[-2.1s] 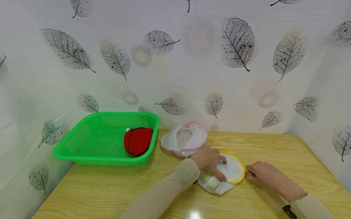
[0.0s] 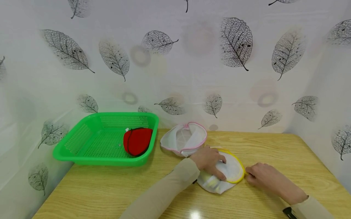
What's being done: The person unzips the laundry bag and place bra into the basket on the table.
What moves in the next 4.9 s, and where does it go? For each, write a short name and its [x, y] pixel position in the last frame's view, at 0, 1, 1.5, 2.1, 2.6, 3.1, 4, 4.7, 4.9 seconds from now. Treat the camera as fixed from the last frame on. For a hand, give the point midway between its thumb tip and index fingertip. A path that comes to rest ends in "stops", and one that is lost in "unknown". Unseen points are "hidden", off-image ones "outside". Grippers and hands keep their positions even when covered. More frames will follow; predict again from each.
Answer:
right hand: [251, 179] [251, 179] [250, 181] [250, 181] [247, 177] [249, 166] [250, 170] stops

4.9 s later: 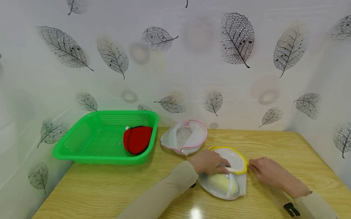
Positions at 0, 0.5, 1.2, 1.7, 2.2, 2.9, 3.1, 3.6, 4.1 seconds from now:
right hand: [251, 171] [251, 172] [253, 172] [253, 174] [253, 175] [253, 176] stops

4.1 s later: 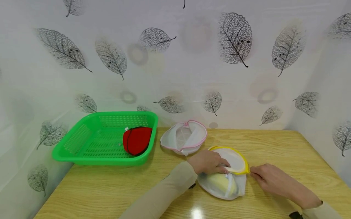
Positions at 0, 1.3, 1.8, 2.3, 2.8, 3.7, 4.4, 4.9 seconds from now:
right hand: [253, 178] [253, 180] [252, 180] [252, 180] [251, 181] [250, 180] [249, 180] [246, 181]

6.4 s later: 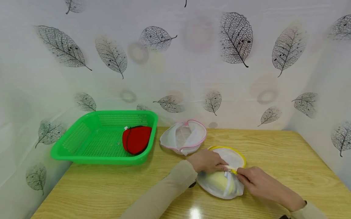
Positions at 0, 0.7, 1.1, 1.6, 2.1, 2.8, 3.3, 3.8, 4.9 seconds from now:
white mesh laundry bag with yellow trim: [223, 173] [227, 174] [235, 166] [233, 163] [233, 163] [229, 159] [226, 161] [240, 162] [235, 156]
yellow bra with black straps: hidden hidden hidden hidden hidden [234, 166] [234, 166] [257, 162] [252, 148]
left hand: [229, 169] [228, 180] [223, 170] [235, 179] [238, 175] [226, 149] [217, 150] [214, 173] [216, 160]
right hand: [239, 181] [249, 187] [260, 177] [256, 168] [260, 168] [245, 170] [234, 174] [257, 167] [254, 144]

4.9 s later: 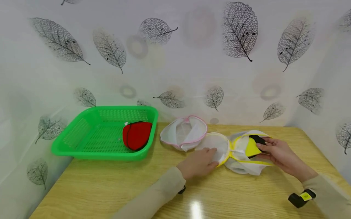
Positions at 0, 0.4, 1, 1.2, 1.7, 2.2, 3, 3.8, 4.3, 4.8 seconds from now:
white mesh laundry bag with yellow trim: [237, 153] [237, 155] [233, 158] [235, 157] [237, 157] [244, 156] [259, 144] stops
yellow bra with black straps: [254, 147] [256, 150] [256, 154] [259, 153] [265, 149] [270, 145] [283, 139] [283, 131] [279, 125] [261, 119]
left hand: [217, 157] [218, 156] [226, 161] [226, 161] [224, 158] [220, 166] [176, 169] [139, 157] [122, 159] [116, 157]
right hand: [257, 142] [260, 143] [257, 149] [264, 149] [275, 147] [281, 141] [301, 136] [297, 132] [291, 128] [272, 125]

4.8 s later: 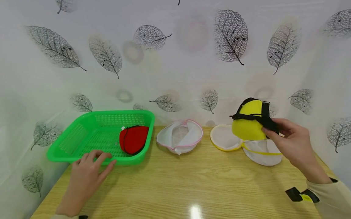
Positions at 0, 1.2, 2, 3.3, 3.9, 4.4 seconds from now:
yellow bra with black straps: [251, 120] [200, 121] [174, 117] [135, 122] [127, 136] [125, 141]
right hand: [265, 126] [211, 126] [183, 123] [143, 125] [133, 142] [133, 150]

